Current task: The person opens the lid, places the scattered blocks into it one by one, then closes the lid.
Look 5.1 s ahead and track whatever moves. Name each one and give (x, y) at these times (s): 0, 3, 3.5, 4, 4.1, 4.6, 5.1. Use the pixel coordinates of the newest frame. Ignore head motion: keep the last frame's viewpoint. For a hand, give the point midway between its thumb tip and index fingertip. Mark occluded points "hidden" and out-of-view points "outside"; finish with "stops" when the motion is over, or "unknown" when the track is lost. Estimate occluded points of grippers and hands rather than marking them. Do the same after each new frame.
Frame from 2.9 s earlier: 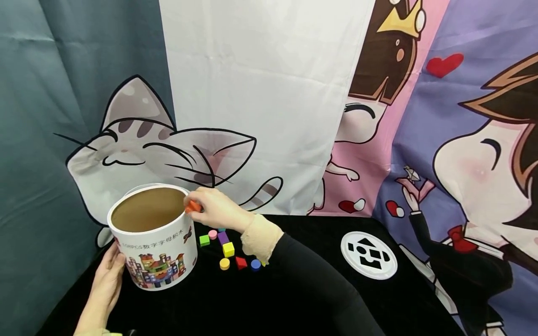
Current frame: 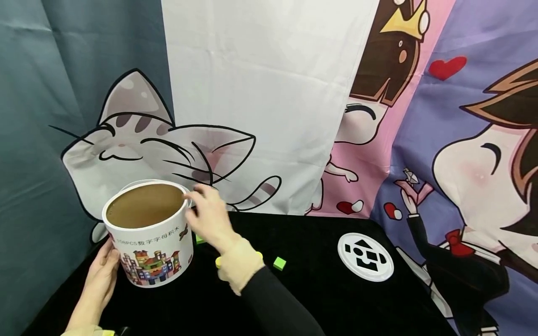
green block: (280, 263) (255, 247) (231, 229) (181, 201) (172, 199) (143, 200) (141, 206)
right hand: (183, 205) (251, 250) (224, 231) (173, 204) (164, 201) (134, 202) (135, 209)

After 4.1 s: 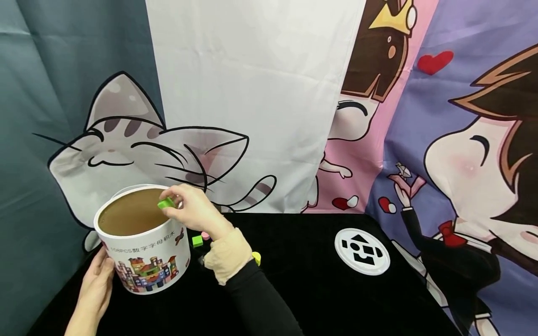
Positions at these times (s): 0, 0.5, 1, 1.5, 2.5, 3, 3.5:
green block: (166, 203) (136, 205) (134, 212) hidden hidden hidden hidden
right hand: (158, 206) (128, 208) (128, 215) (134, 224) (147, 203) (216, 235) (251, 250)

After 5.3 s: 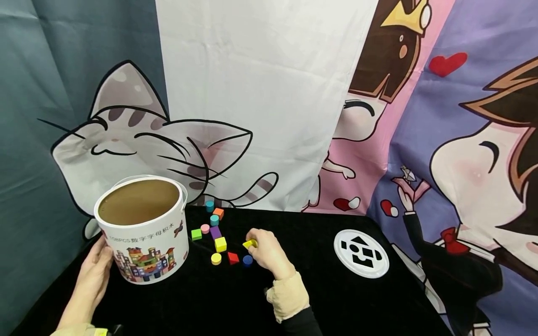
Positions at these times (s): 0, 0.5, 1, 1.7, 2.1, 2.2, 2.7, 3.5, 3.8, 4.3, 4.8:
yellow half-round block: (250, 244) (209, 222) (146, 199) (139, 205) (138, 207) (137, 208) hidden hidden hidden hidden hidden
right hand: (247, 247) (204, 225) (143, 200) (135, 207) (133, 209) (133, 210) (126, 207) (136, 202) (184, 212) (242, 254) (242, 264)

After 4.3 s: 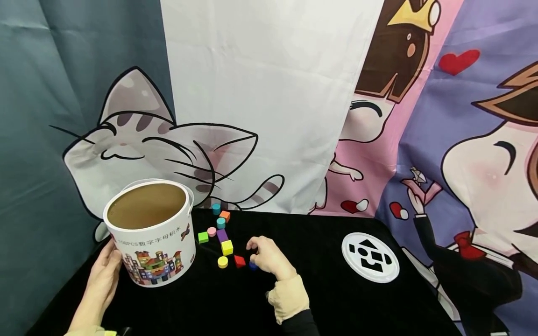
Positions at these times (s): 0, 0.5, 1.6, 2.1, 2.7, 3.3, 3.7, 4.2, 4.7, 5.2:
blue cylinder block: (253, 265) (252, 261) (250, 247) (244, 239) (202, 225) (148, 207) (128, 205) (136, 214) hidden hidden
right hand: (248, 257) (248, 267) (246, 253) (237, 242) (195, 228) (138, 212) (120, 210) (128, 219) (125, 223) (126, 217)

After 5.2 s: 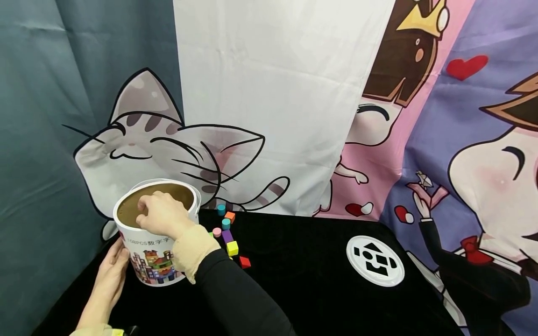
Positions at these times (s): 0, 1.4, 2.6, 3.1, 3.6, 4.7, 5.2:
red block: (245, 262) (243, 260) (248, 262) (246, 257) (218, 229) (161, 206) (160, 207)
right hand: (135, 216) (236, 264) (245, 267) (242, 259) (212, 232) (153, 207) (154, 209)

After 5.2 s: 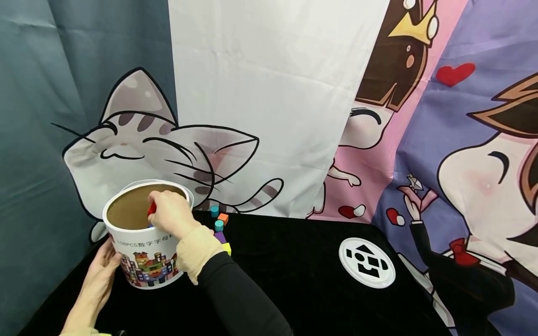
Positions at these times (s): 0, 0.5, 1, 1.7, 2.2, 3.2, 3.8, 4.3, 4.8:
yellow cylinder block: (221, 264) (221, 264) (221, 264) (221, 264) (220, 264) (217, 262) (192, 218) (157, 195) (146, 196)
left hand: (113, 242) (121, 236) stops
right hand: (145, 210) (144, 211) (148, 209) (202, 236) (215, 264) (212, 267) (184, 220) (149, 196) (140, 197)

